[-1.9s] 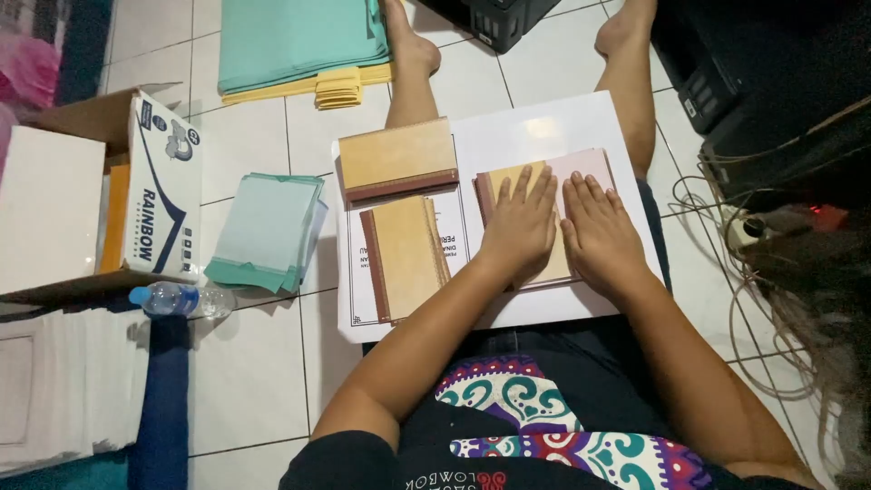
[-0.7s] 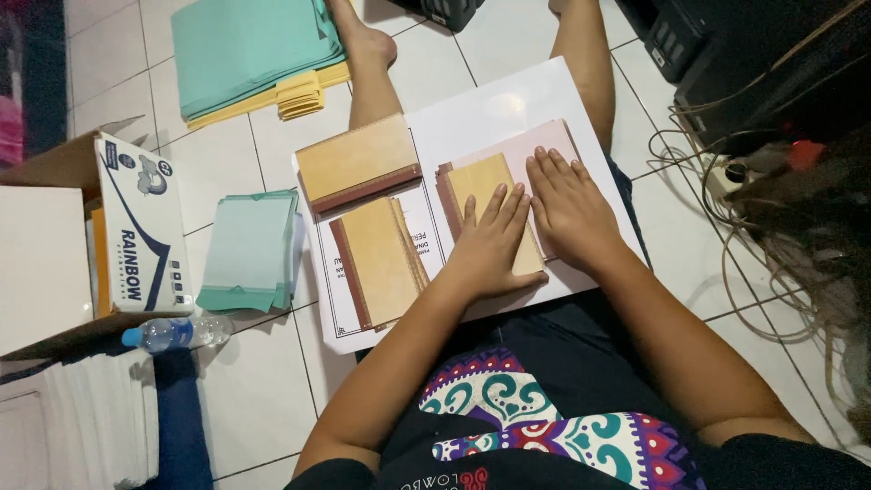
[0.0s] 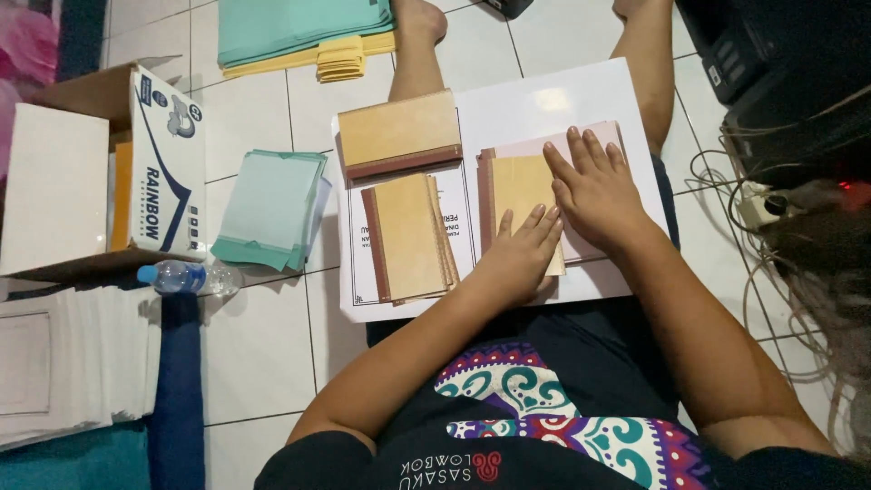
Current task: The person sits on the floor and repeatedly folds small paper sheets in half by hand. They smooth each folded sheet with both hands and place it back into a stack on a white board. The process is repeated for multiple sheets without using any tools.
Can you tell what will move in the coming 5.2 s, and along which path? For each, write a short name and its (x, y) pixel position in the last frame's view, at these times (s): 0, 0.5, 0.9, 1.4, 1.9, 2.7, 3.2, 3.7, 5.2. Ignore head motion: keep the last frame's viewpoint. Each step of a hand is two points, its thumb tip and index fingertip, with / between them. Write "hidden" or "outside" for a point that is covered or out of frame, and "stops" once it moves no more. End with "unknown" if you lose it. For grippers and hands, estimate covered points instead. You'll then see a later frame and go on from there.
tan and pink paper sheet with brown edge: (523, 226) (520, 219) (419, 225) (409, 240) stops
tan and pink paper sheet with brown edge: (563, 195) (563, 195) (563, 195) (563, 195) (563, 195) (560, 199) (560, 199) (560, 195) (523, 206)
left hand: (543, 280)/(561, 222) (532, 264)/(559, 218) (450, 265)/(464, 222) (496, 269)/(484, 225) (559, 219)/(560, 177) (577, 235)/(558, 183) (575, 231)/(560, 182) (571, 196)/(560, 205) (539, 211)/(545, 174)
right hand: (556, 182)/(547, 148) (557, 197)/(555, 163) (554, 203)/(569, 159) (553, 198)/(568, 160) (562, 190)/(562, 157) (618, 205)/(628, 170) (636, 202)/(636, 179) (594, 219)/(583, 188) (571, 230)/(554, 205)

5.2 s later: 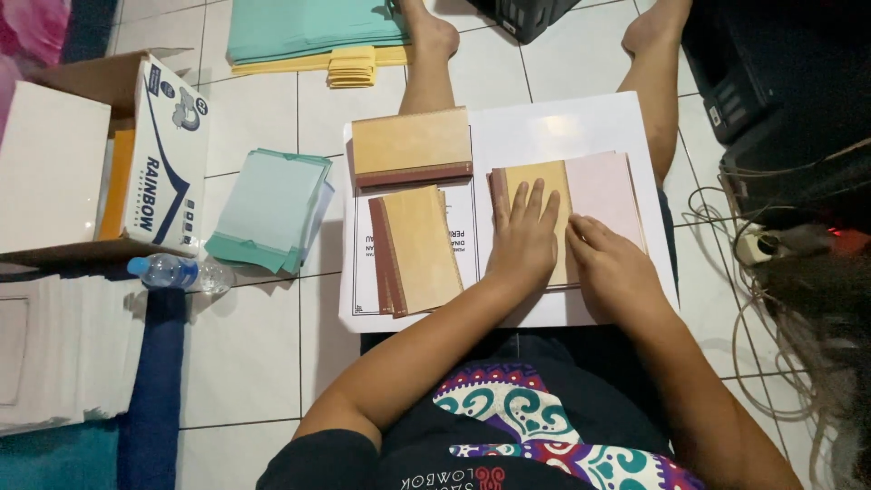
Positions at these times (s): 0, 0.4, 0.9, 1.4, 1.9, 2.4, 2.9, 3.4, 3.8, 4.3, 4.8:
left hand: (547, 232)/(556, 196) (545, 230)/(554, 193) (549, 231)/(550, 194) (551, 230)/(553, 194) (554, 230)/(554, 196) (551, 232)/(552, 197) (552, 231)/(553, 194) (542, 227)/(546, 187) (545, 225)/(543, 185) (549, 223)/(544, 184) (567, 204)/(577, 166)
right hand: (580, 253)/(564, 228) (574, 269)/(560, 221) (552, 227)/(555, 188) (554, 225)/(557, 186) (554, 227)/(558, 188) (552, 228)/(556, 189) (554, 230)/(557, 189) (564, 234)/(560, 196) (557, 220)/(559, 181) (556, 202)/(560, 165) (573, 267)/(579, 227)

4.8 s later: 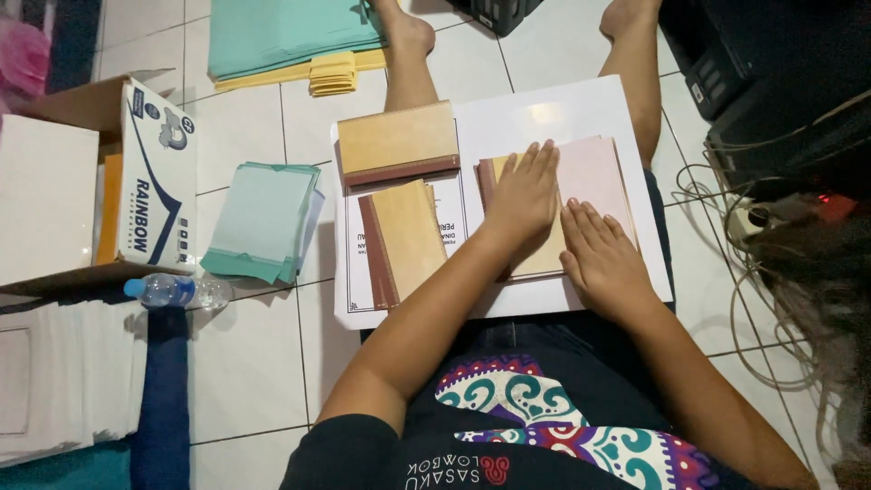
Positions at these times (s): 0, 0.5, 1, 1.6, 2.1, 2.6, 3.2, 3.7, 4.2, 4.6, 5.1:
tan and pink paper sheet with brown edge: (523, 214) (520, 212) (523, 213) (522, 223) (517, 241) (408, 239) stops
tan and pink paper sheet with brown edge: (587, 199) (587, 199) (587, 199) (587, 199) (587, 199) (587, 199) (587, 199) (587, 199) (540, 203) (532, 204) (519, 211)
left hand: (549, 190)/(557, 153) (542, 183)/(545, 148) (542, 184)/(543, 151) (564, 239)/(566, 194) (526, 305)/(558, 253) (446, 265)/(462, 226) (564, 218)/(568, 177) (567, 224)/(553, 177) (571, 213)/(552, 178) (564, 194)/(561, 184) (533, 198)/(526, 160)
right hand: (560, 252)/(564, 212) (552, 199)/(550, 160) (549, 189)/(547, 155) (566, 209)/(561, 176) (571, 208)/(563, 174) (571, 210)/(565, 175) (566, 214)/(565, 180) (601, 210)/(632, 182) (592, 223)/(589, 183) (591, 222)/(570, 191) (563, 240)/(554, 208)

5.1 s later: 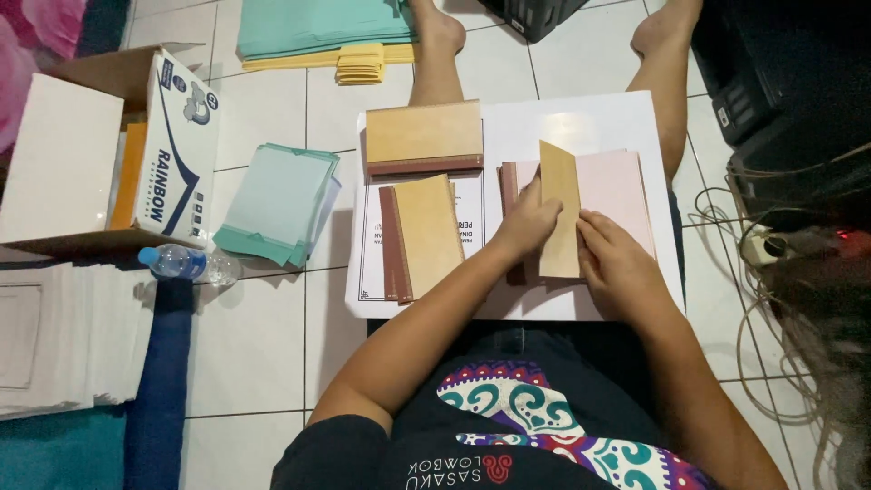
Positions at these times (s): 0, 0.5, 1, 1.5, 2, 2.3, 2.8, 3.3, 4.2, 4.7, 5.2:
tan and pink paper sheet with brown edge: (555, 218) (538, 223) stops
left hand: (555, 208)/(551, 171) (562, 217)/(561, 176) (559, 218)/(556, 175) (560, 216)/(556, 175) (560, 213)/(556, 173) (558, 214)/(555, 175) (556, 213)/(550, 174) (555, 212)/(550, 174) (557, 214)/(557, 174) (562, 200)/(570, 167) (562, 198)/(567, 165)
right hand: (584, 252)/(578, 220) (580, 244)/(568, 210) (574, 238)/(573, 199) (573, 224)/(565, 186) (564, 202)/(565, 166) (570, 236)/(567, 196) (570, 236)/(568, 198) (565, 210)/(561, 173) (583, 210)/(585, 179) (579, 221)/(578, 187) (574, 197)/(574, 166)

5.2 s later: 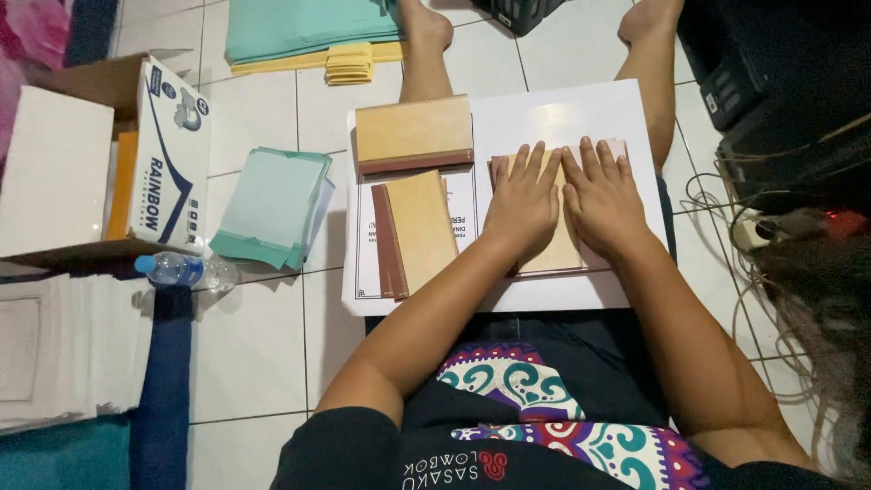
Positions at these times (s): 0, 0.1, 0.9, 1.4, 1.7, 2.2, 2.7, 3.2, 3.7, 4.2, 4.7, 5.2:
tan and pink paper sheet with brown edge: (533, 212) (535, 213) (535, 214) (536, 215) (538, 216) (540, 220) (511, 195) (419, 234) stops
left hand: (553, 188)/(558, 154) (552, 188)/(558, 154) (553, 188)/(560, 155) (572, 244)/(577, 206) (580, 290)/(586, 231) (564, 268)/(583, 234) (506, 238)/(527, 212) (442, 284)/(450, 248) (566, 236)/(573, 204) (585, 253)/(575, 196) (588, 252)/(569, 201) (584, 217)/(578, 195)
right hand: (566, 186)/(565, 154) (567, 194)/(566, 160) (577, 228)/(575, 193) (581, 227)/(584, 192) (594, 226)/(597, 189) (604, 230)/(599, 188) (602, 229)/(597, 190) (599, 232)/(594, 192) (598, 234)/(592, 193) (611, 225)/(642, 188) (619, 228)/(642, 189) (573, 262)/(577, 202)

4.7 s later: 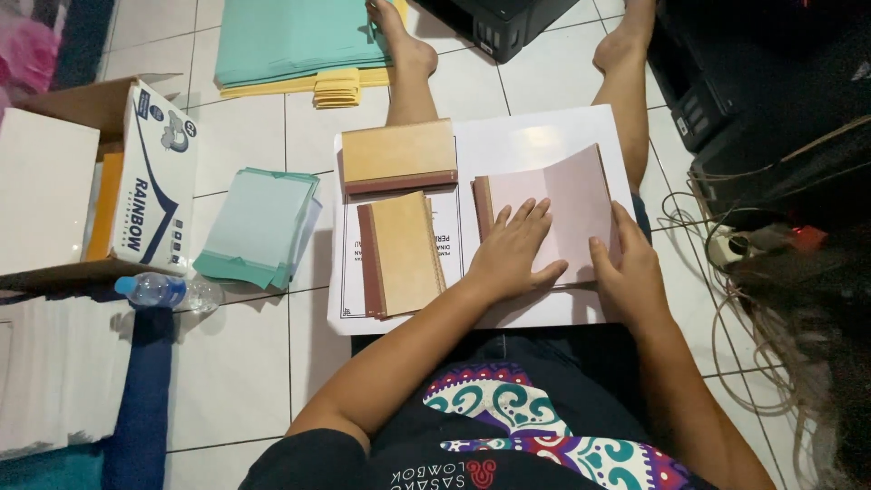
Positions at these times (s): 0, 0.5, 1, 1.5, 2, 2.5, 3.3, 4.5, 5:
tan and pink paper sheet with brown edge: (551, 223) (542, 221) (531, 228) (488, 239) (483, 240) (493, 241) (492, 237) (503, 231) (488, 235)
left hand: (566, 265)/(548, 217) (560, 231)/(556, 211) (545, 235)/(536, 243) (524, 236)/(533, 185) (535, 235)/(528, 195) (532, 236)/(528, 196) (531, 205)/(538, 169) stops
right hand: (595, 242)/(614, 205) (551, 274)/(553, 217) (581, 265)/(581, 224) (556, 263)/(551, 224) (536, 217)/(535, 183) (537, 224)/(535, 187) (547, 259)/(548, 221) (541, 223)/(546, 187) (540, 225)/(542, 190)

